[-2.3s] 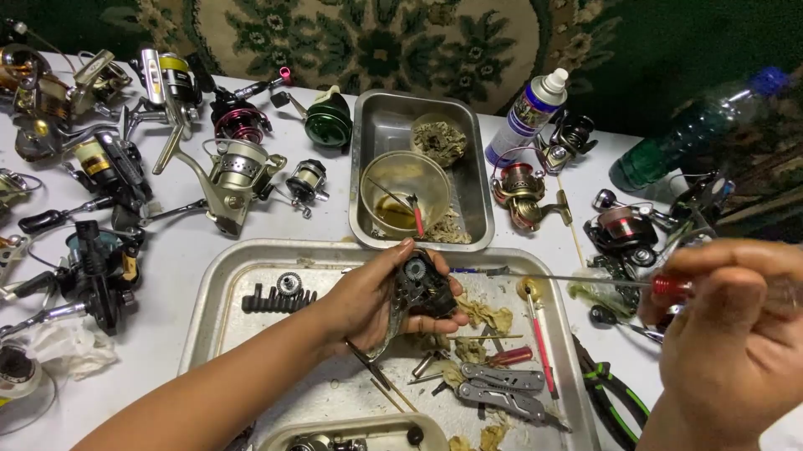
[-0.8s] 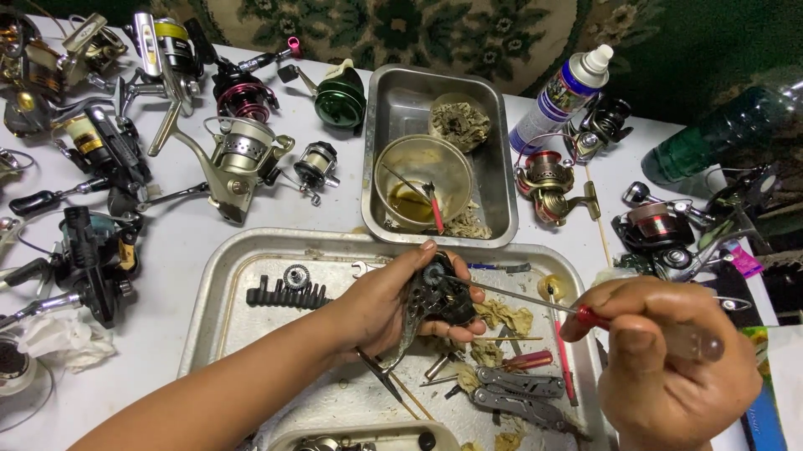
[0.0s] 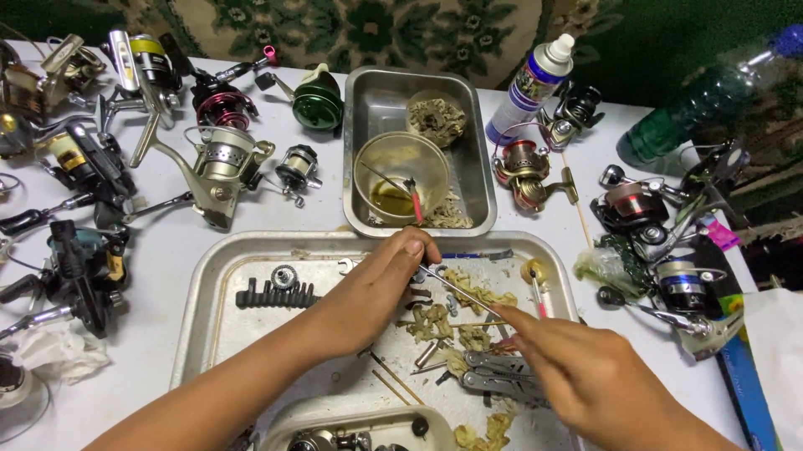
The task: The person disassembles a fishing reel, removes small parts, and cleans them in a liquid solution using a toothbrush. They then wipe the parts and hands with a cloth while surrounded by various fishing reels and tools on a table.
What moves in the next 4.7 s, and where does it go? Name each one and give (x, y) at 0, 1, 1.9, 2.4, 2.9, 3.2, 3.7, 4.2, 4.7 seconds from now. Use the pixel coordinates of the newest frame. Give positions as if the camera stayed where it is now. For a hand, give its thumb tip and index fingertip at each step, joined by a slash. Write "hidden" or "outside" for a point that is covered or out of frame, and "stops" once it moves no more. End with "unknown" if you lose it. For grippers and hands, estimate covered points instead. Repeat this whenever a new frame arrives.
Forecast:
dark open fishing reel body: hidden (382, 255) (379, 259) (390, 267) (406, 311) (407, 311) (431, 300) (434, 301) (418, 293)
long red-handled screwdriver: (504, 319) (508, 277) (514, 276) (493, 268) (484, 288) (474, 291) (602, 327) (596, 341) (474, 293)
left hand: (413, 241)/(438, 266) (379, 212)/(407, 240) (379, 208)/(404, 243) (385, 223)/(416, 248) (428, 265)/(435, 279) (432, 265)/(444, 267) (437, 272)/(452, 270) (433, 265)/(458, 270) (415, 247)/(456, 271)
right hand: (522, 350)/(497, 307) (513, 289)/(515, 265) (506, 289)/(517, 254) (503, 270)/(505, 268) (498, 294)/(492, 285) (487, 295)/(481, 282) (496, 297)/(450, 264) (490, 304)/(455, 281) (488, 305)/(464, 285)

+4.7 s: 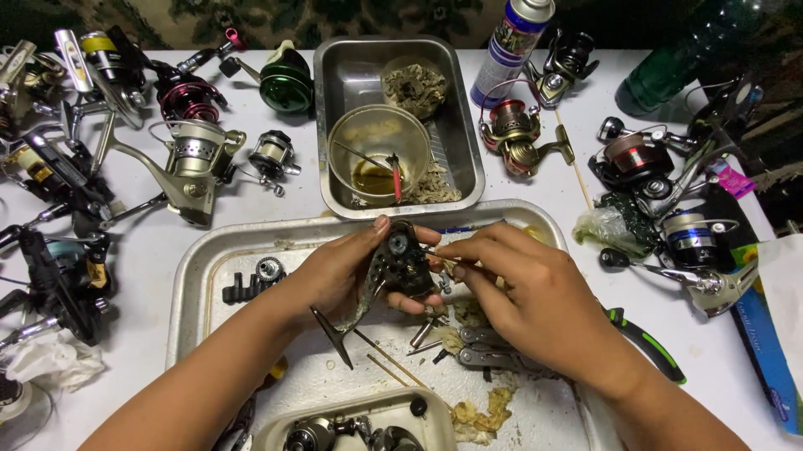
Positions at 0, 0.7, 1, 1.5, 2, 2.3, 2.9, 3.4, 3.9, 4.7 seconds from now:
dark open fishing reel body: (398, 267) (356, 220) (352, 217) (359, 220) (373, 239) (377, 243) (383, 251) (400, 275) (415, 262) (461, 193)
long red-handled screwdriver: (449, 262) (561, 271) (558, 274) (559, 277) (430, 295) (445, 295) (460, 290) stops
small gray gear: (398, 244) (354, 196) (351, 194) (356, 197) (372, 216) (375, 220) (382, 229) (401, 254) (422, 243) (471, 180)
left hand: (388, 220)/(438, 241) (330, 169)/(390, 182) (327, 165)/(389, 181) (328, 170)/(384, 175) (353, 193)/(395, 202) (356, 193)/(400, 204) (364, 203)/(405, 215) (388, 227)/(421, 211) (368, 198)/(421, 196) (385, 221)/(401, 191)
right hand: (468, 273)/(441, 254) (468, 291)/(439, 279) (468, 292)/(443, 284) (466, 293)/(443, 290) (460, 300)/(444, 286) (468, 283)/(454, 267) (449, 263)/(431, 208) (404, 334)/(391, 211) (410, 314)/(427, 216) (433, 248)/(482, 156)

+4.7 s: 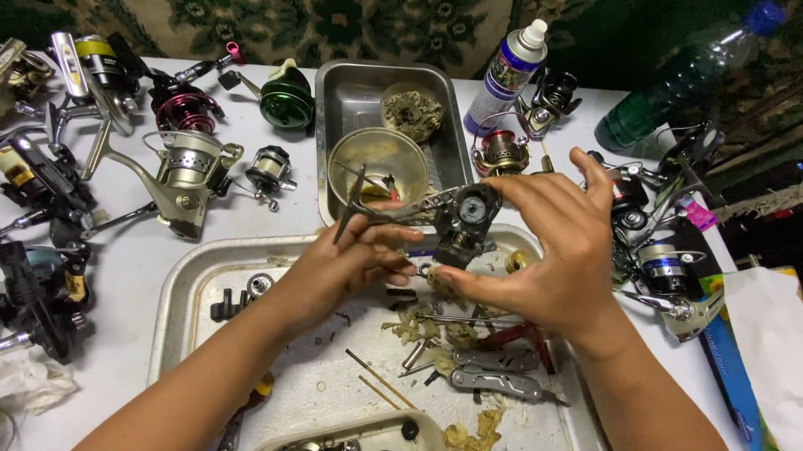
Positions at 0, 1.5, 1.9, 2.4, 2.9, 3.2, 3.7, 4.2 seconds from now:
dark open fishing reel body: (462, 222) (403, 258) (405, 265) (406, 268) (403, 267) (398, 266) (395, 253) (389, 249)
small gray gear: (472, 209) hidden hidden hidden hidden hidden (405, 250) (401, 248)
left hand: (386, 245)/(400, 215) (424, 277)/(424, 204) (410, 261)/(427, 226) (409, 261)/(433, 245) (407, 258)/(431, 223) (399, 251)/(426, 228) (376, 242)/(409, 218) (372, 238)/(406, 208)
right hand: (436, 275)/(485, 188) (433, 251)/(434, 244) (422, 260)/(422, 250) (419, 263)/(419, 254) (421, 267)/(420, 259) (418, 274)/(419, 266) (445, 250)/(434, 238) (482, 289)/(455, 253)

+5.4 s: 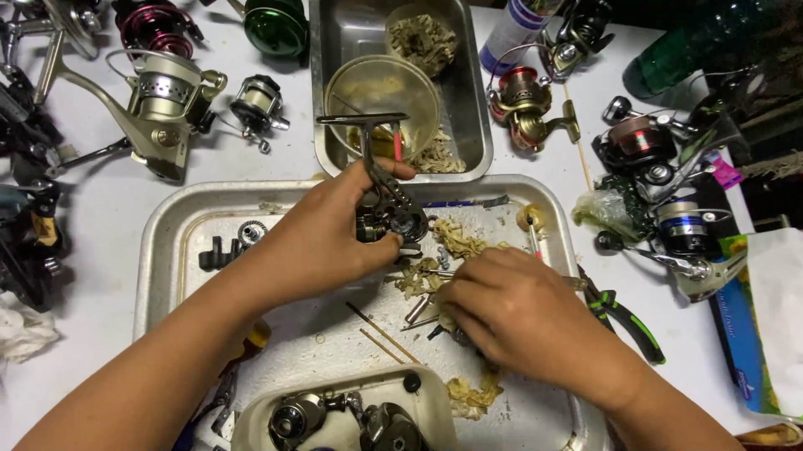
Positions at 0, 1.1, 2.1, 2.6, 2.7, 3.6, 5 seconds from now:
dark open fishing reel body: (391, 213) (373, 188) (385, 197) (412, 221) (412, 224) (409, 231) (439, 251)
small gray gear: (401, 222) hidden (397, 210) (421, 232) (419, 231) hidden (443, 261)
short wooden stick: (381, 346) hidden hidden (452, 212) (450, 210) (493, 193) (527, 176)
left hand: (401, 249)/(411, 181) (377, 210)/(393, 156) (395, 236)/(378, 145) (418, 258)/(412, 184) (413, 254)/(412, 204) (378, 266)/(390, 251) (430, 276)/(421, 262)
right hand: (442, 310)/(445, 302) (418, 286)/(407, 299) (461, 233)/(463, 227) (445, 223)/(421, 206) (444, 227)/(421, 209) (496, 195)/(485, 184) (514, 177)/(511, 168)

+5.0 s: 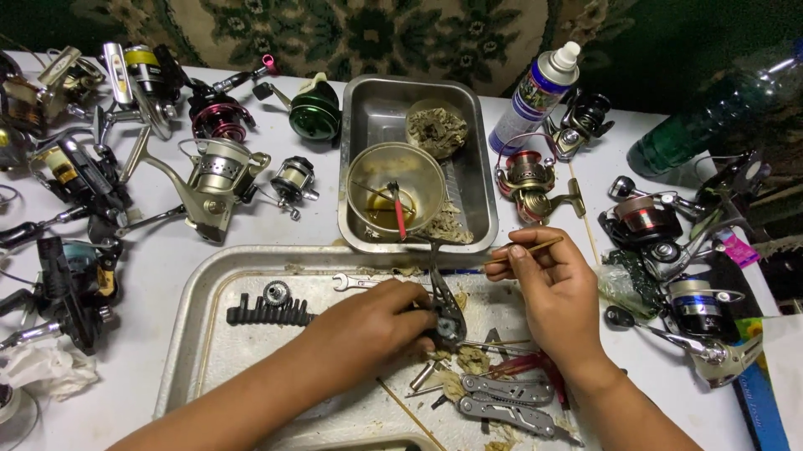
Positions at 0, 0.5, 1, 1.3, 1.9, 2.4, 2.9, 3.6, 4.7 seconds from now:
dark open fishing reel body: (443, 317) (434, 309) (423, 294) (424, 292) (422, 295) (422, 298) stops
small gray gear: (447, 327) (439, 316) (426, 301) (427, 302) (426, 301) (427, 303) stops
short wooden stick: (524, 252) (522, 252) (488, 271) (472, 295) (464, 302) (463, 298) (465, 303) (462, 300) (455, 298)
left hand: (433, 341)/(426, 326) (426, 340)/(424, 318) (413, 320)/(410, 300) (401, 316)/(413, 305) (392, 311)/(406, 302) (389, 317)/(407, 301) (397, 335)/(405, 298) (412, 324)/(415, 294) (405, 327)/(416, 295)
right hand: (514, 251)/(512, 242) (515, 252)/(511, 241) (468, 286)/(466, 271) (459, 300)/(449, 292) (451, 303)/(443, 301) stops

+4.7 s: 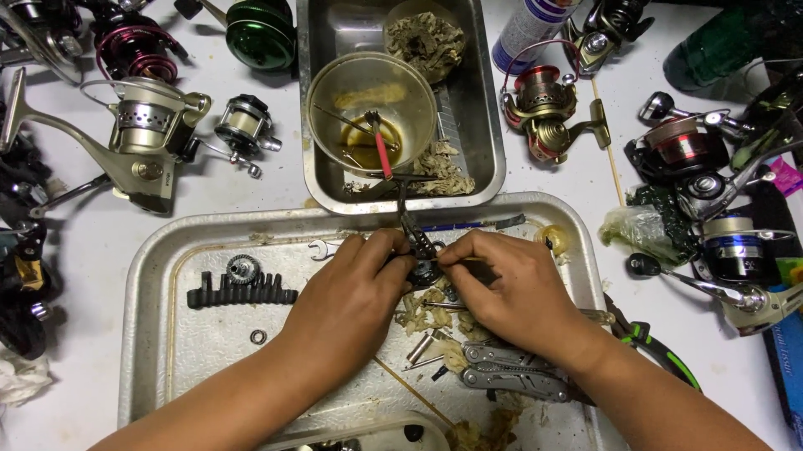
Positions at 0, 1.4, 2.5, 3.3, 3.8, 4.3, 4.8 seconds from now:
small gray gear: (424, 269) (429, 281) (431, 293) (418, 291) (353, 246) (340, 241) (344, 247)
short wooden stick: (457, 259) (468, 261) (473, 269) stops
black-tipped wooden stick: (412, 391) (412, 391) (412, 391) (412, 391) (412, 391) (378, 359) hidden
left hand: (400, 293)/(411, 255) (405, 286)/(407, 261) (421, 307)/(423, 281) (411, 304)/(424, 279) (345, 275)/(356, 228) (336, 264)/(352, 221) (338, 271)/(357, 228)
right hand: (450, 264)/(445, 264) (459, 266)/(449, 266) (509, 284)/(491, 238) (450, 297)/(426, 286) (435, 343)/(429, 334) (396, 373)/(414, 371) (438, 348)/(421, 344)

